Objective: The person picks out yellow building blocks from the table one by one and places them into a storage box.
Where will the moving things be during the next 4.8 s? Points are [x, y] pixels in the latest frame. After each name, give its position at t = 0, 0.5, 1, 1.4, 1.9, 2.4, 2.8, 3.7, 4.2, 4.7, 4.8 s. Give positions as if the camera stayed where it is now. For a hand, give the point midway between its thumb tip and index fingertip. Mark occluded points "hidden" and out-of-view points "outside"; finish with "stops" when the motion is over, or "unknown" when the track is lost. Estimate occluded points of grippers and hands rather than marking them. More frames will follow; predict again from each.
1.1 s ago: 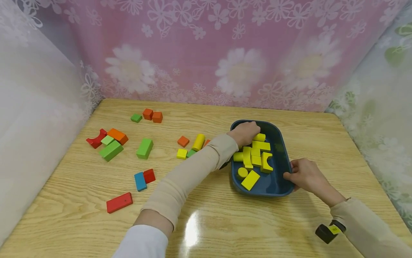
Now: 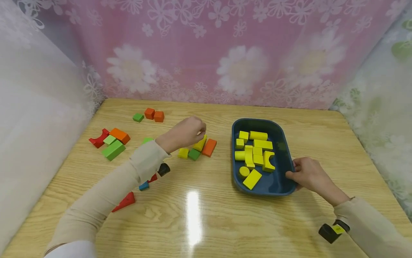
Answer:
yellow square block: [183, 153] [183, 153] [186, 154] [190, 153] [213, 154] [230, 153] [249, 154] [276, 187] [275, 187] [272, 184] [272, 184]
left hand: [209, 136] [187, 154] [188, 156] [194, 155] [214, 153] [233, 153] [252, 156] [279, 185] [279, 185] [277, 168] [275, 166]

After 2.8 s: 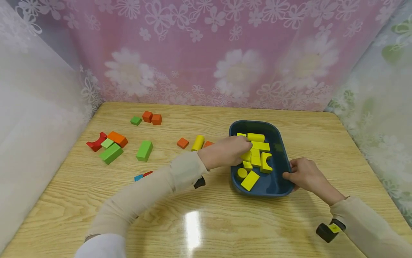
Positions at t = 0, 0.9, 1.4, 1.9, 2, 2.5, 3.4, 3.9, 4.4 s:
yellow square block: [246, 156] [274, 188] [272, 188] [270, 185] stops
left hand: [250, 157] [276, 186] [276, 185] [274, 168] [272, 167] [241, 139] [203, 139] [202, 143] [201, 143]

